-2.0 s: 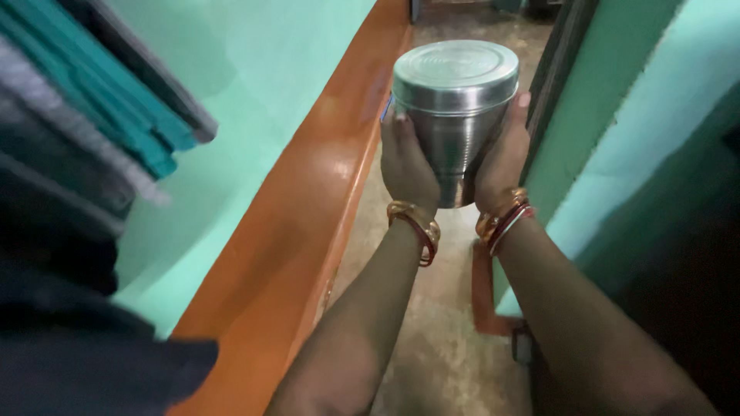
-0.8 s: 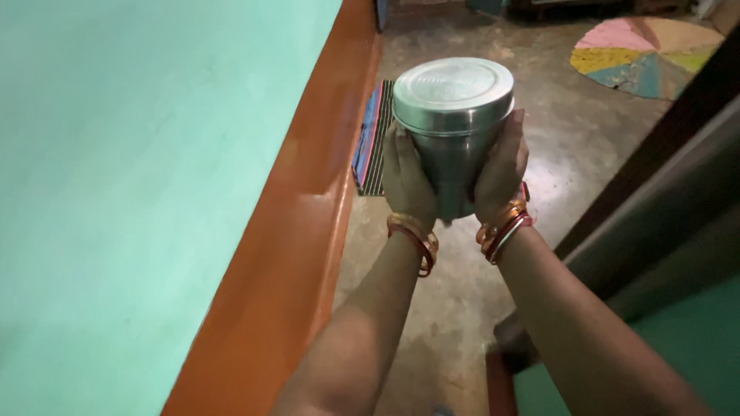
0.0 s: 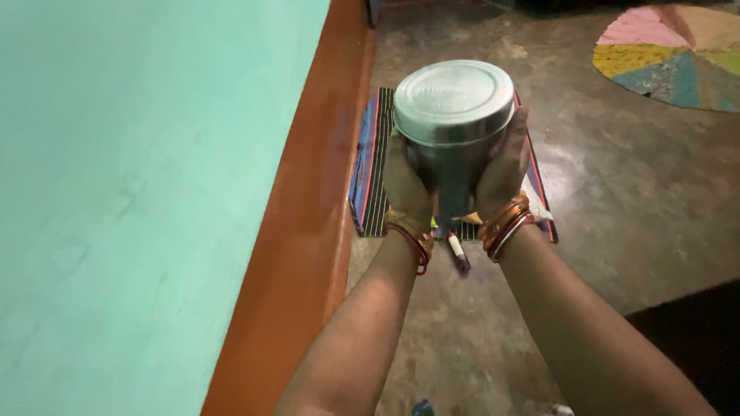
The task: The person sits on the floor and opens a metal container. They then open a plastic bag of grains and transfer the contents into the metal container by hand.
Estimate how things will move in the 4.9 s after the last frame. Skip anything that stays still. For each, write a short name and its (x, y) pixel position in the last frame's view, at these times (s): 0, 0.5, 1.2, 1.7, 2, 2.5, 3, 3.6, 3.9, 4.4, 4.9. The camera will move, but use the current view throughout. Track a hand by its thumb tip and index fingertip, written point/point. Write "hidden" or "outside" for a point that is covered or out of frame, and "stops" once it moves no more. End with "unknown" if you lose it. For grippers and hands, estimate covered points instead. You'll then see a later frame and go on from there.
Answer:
steel container: (453, 166) (454, 98) (457, 39) (456, 21) (458, 11) (463, 3) outside outside outside outside outside
round steel lid: (453, 92) (456, 37) outside outside outside outside outside outside outside outside outside
left hand: (393, 137)/(417, 120) (406, 71)/(426, 57) (420, 16)/(437, 11) outside outside outside outside outside outside outside outside
right hand: (533, 112)/(498, 84) (516, 39)/(490, 32) outside outside outside outside outside outside outside outside outside

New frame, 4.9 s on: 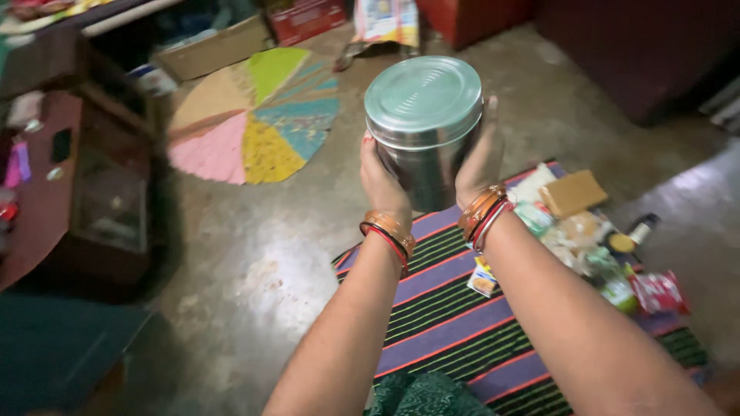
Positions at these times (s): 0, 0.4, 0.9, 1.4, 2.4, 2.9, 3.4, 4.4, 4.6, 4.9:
steel container: (425, 170) (507, 165) (685, 159) outside outside outside (730, 309) (722, 308) (729, 313) (735, 315)
round steel lid: (423, 95) (533, 83) outside outside outside outside outside outside outside outside
left hand: (363, 139)/(383, 119) (453, 115)/(479, 100) (643, 79)/(689, 74) outside (729, 192)/outside outside (735, 268)/outside (706, 281)/(723, 293) (712, 325)/(724, 287) (727, 334)/outside
right hand: (501, 101)/(461, 97) (622, 113)/(575, 91) outside outside outside outside outside (706, 296)/outside (719, 295)/outside (726, 297)/outside

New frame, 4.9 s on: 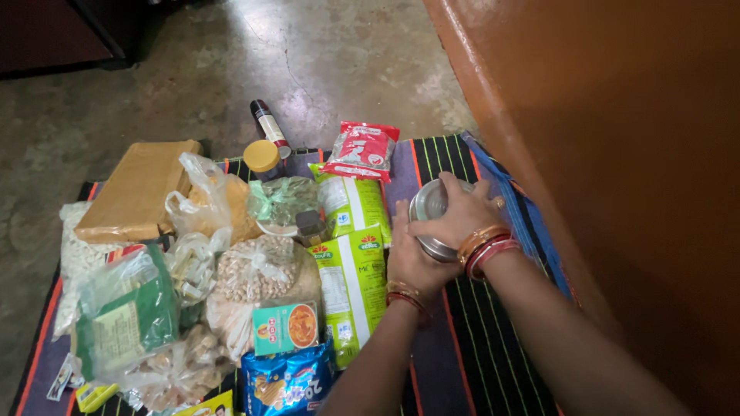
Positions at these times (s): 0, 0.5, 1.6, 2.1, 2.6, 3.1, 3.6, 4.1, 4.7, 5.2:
steel container: (444, 237) (447, 236) (435, 237) (401, 211) (350, 212) (310, 216) (290, 221) (334, 240) (329, 236) (335, 219)
round steel lid: (449, 216) (451, 216) (441, 218) (440, 181) (380, 181) (320, 198) (297, 210) (365, 274) (357, 290) (353, 277)
left hand: (469, 263)/(412, 200) (476, 260)/(421, 211) (457, 270)/(408, 214) (375, 229)/(368, 234) (296, 215)/(355, 214) (254, 225)/(310, 212) (243, 236)/(292, 212) (313, 213)/(353, 202) (316, 219)/(337, 209) (273, 212)/(323, 190)
right hand: (415, 233)/(444, 176) (423, 240)/(430, 185) (415, 253)/(415, 184) (402, 189)/(431, 129) (336, 194)/(383, 123) (285, 233)/(293, 131) (289, 273)/(258, 172) (310, 208)/(346, 200) (317, 234)/(355, 229) (329, 262)/(375, 241)

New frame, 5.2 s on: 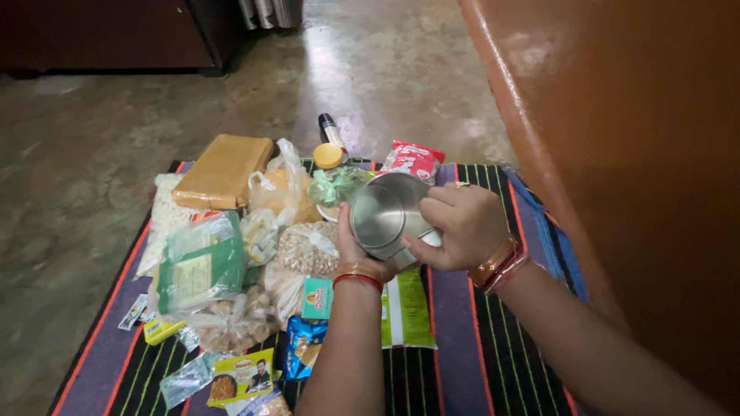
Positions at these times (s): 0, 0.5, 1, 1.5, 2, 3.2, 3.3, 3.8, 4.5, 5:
steel container: (391, 217) (394, 217) (430, 217) (485, 193) (478, 187) (473, 222) (472, 217) (461, 225) (469, 233) (458, 244)
round steel lid: (425, 245) (508, 189) (516, 297) stops
left hand: (342, 203)/(384, 193) (339, 210)/(384, 202) (422, 206)/(392, 194) (480, 247)/(443, 159) (424, 206)/(429, 167) (460, 231)/(441, 201) (461, 228)/(439, 200) (451, 237)/(429, 223) (445, 238)/(427, 216) (394, 263)/(385, 240)
right hand: (404, 236)/(441, 224) (485, 185)/(511, 204) (487, 203)/(461, 225) (543, 196)/(505, 167) (509, 150)/(482, 156) (499, 199)/(492, 188) (500, 201)/(492, 187) (492, 214)/(483, 198) (474, 219)/(481, 202) (394, 250)/(388, 240)

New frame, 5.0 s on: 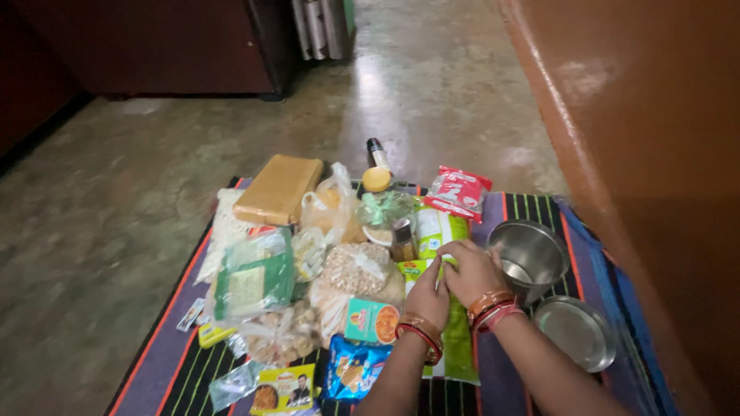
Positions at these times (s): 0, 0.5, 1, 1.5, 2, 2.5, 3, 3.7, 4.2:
small clear bag of peanuts: (357, 268) (357, 268) (357, 268) (344, 282) (414, 214) (462, 228) (473, 223) stops
large knotted plastic bag of grains: (345, 300) (345, 300) (345, 300) (345, 300) (345, 300) (357, 290) (343, 289) (343, 282) (414, 287)
left hand: (445, 279)/(437, 255) (409, 288)/(404, 264) (357, 308)/(357, 292) (341, 309)/(320, 298) (392, 257)/(372, 234) (344, 302)/(334, 282) (337, 311)/(333, 298) (322, 252)/(317, 248) (392, 243)/(391, 234)
right hand: (448, 265)/(443, 254) (410, 277)/(405, 262) (372, 292)/(355, 260) (356, 272)/(353, 268) (417, 200)/(412, 192) (404, 241)/(403, 228) (354, 308)/(350, 294) (342, 245)/(340, 235) (409, 238)/(408, 227)

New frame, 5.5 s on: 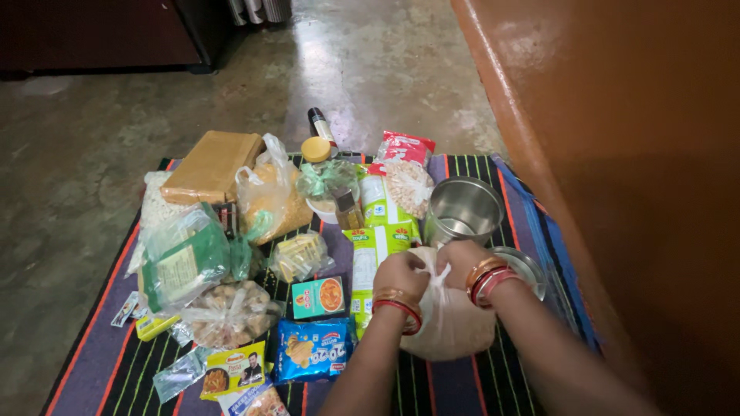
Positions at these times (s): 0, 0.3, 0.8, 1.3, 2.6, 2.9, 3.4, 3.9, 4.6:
large knotted plastic bag of grains: (445, 310) (434, 314) (434, 314) (434, 314) (380, 296) (386, 291) (392, 291) (385, 289) (383, 291)
lime green packet with white stripe: (377, 266) (387, 266) (350, 269) (299, 253) stops
left hand: (427, 272)/(421, 265) (393, 276)/(367, 260) (345, 275)/(343, 286) (375, 274)/(364, 269) (354, 269)/(349, 268) (380, 273)/(376, 269) (368, 261)/(370, 258) (364, 266)/(368, 264) (372, 250)/(370, 245)
right hand: (450, 277)/(440, 268) (410, 256)/(411, 237) (361, 252)/(363, 227) (414, 269)/(400, 260) (382, 289)/(370, 274) (384, 264)/(382, 258) (380, 260)/(378, 240) (374, 273)/(381, 269) (383, 258)/(385, 244)

